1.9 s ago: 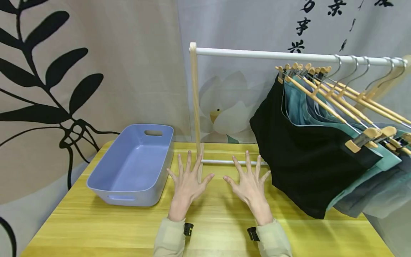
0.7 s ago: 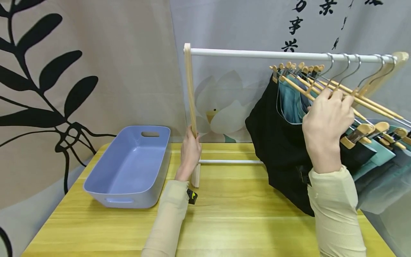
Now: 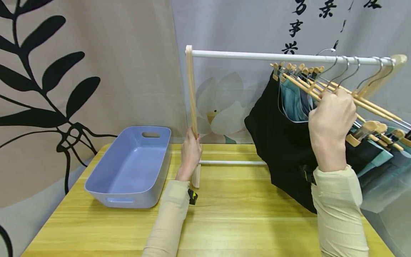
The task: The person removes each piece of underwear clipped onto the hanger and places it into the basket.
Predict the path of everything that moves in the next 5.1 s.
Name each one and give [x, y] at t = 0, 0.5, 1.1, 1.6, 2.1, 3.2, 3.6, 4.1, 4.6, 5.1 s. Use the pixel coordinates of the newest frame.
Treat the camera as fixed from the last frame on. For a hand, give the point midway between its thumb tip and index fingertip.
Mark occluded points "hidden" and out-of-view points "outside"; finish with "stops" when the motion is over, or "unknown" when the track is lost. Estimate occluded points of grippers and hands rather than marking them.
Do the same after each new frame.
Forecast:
black underwear: [288, 150] [287, 154] [278, 168] [272, 174] [265, 177] [253, 194] [251, 193] [248, 194] stops
wooden clip hanger: [311, 93] [313, 93] [299, 107] [295, 113] [282, 119] [258, 135] [255, 137] [252, 138] stops
left hand: [192, 131] [193, 131] [193, 132] [193, 130] [181, 116] [205, 121] [200, 125] [197, 127] [194, 127] [192, 127]
right hand: [320, 102] [322, 98] [309, 112] [301, 117] [290, 123] [266, 137] [263, 139] [260, 139] stops

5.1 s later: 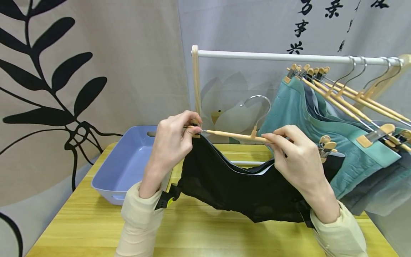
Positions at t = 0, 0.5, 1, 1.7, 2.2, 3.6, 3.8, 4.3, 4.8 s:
black underwear: [250, 193] [251, 193] [251, 193] [264, 195] [294, 212] [274, 202] [276, 199] [275, 196] [271, 195]
wooden clip hanger: [253, 138] [253, 138] [252, 138] [252, 138] [251, 138] [233, 147] [229, 146] [226, 146] [221, 145]
left hand: [196, 126] [195, 126] [195, 127] [195, 126] [198, 128] [219, 145] [216, 145] [213, 144] [208, 142]

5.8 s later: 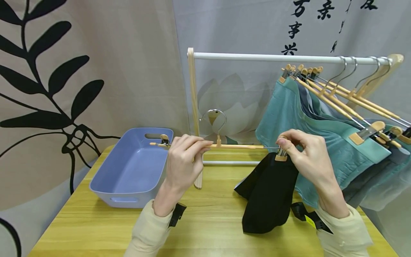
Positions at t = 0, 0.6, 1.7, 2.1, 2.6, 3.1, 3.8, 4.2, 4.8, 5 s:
black underwear: [268, 193] [268, 193] [264, 218] [264, 218] [264, 218] [264, 218] [271, 221] [261, 219] [213, 184] [184, 169]
wooden clip hanger: [219, 146] [219, 145] [218, 145] [221, 146] [228, 149] [236, 144] [245, 139] [246, 138] [254, 136] [254, 136]
left hand: [206, 143] [205, 144] [206, 145] [209, 146] [218, 148] [261, 197] [265, 216] [254, 209] [206, 172] [176, 155]
right hand: [273, 140] [273, 141] [272, 141] [257, 135] [238, 150] [246, 147] [253, 142] [254, 141] [261, 140] [261, 140]

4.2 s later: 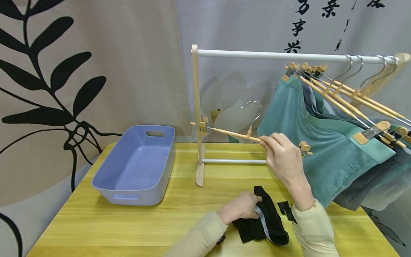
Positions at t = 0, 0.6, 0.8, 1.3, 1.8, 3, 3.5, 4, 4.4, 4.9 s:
black underwear: [263, 218] [216, 183] [187, 167] [151, 154] [145, 167] [139, 175] stops
wooden clip hanger: [249, 137] [257, 135] [257, 134] [257, 135] [257, 137] [259, 136] [260, 136] [259, 132] [265, 117] [260, 93]
left hand: [256, 208] [207, 171] [178, 153] [132, 138] [131, 148] [175, 139] [197, 127] stops
right hand: [257, 140] [264, 139] [264, 139] [264, 139] [264, 140] [266, 140] [268, 140] [268, 136] [274, 120] [271, 96]

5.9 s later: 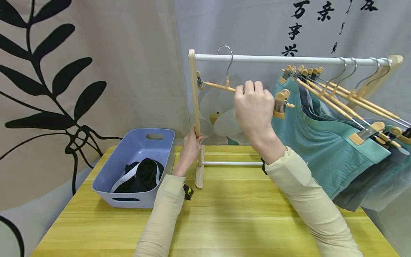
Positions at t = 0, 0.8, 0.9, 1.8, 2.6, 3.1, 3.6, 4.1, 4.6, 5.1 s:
wooden clip hanger: [228, 88] [214, 95] [214, 94] [222, 94] stops
teal underwear: [315, 148] [315, 148] [315, 148] [315, 148] [315, 148] [315, 148] [315, 148] [300, 149] [299, 147] [295, 143]
right hand: [239, 92] [218, 96] [216, 98] [230, 115] [300, 92] [320, 97] [325, 100] [330, 103] [330, 102] [327, 96]

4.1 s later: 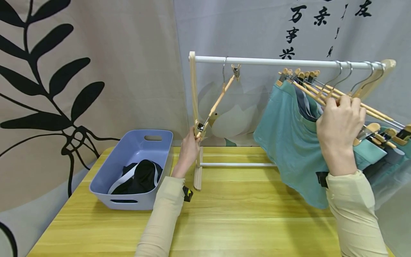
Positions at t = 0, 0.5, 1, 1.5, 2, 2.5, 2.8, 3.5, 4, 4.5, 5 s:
teal underwear: [301, 148] [300, 146] [295, 142] [291, 144] [288, 151] [287, 157] [286, 160] [277, 170] [272, 174] [267, 180] [262, 187]
wooden clip hanger: [318, 99] [317, 95] [314, 94] [308, 96] [300, 103] [294, 109] [289, 114] [276, 122] [273, 129] [271, 138] [263, 149]
left hand: [195, 133] [197, 136] [196, 134] [196, 133] [196, 133] [196, 133] [196, 133] [196, 133] [198, 136] [193, 130] [201, 126]
right hand: [327, 105] [327, 104] [323, 98] [315, 98] [308, 104] [302, 112] [295, 115] [283, 125] [279, 132] [278, 141] [271, 152]

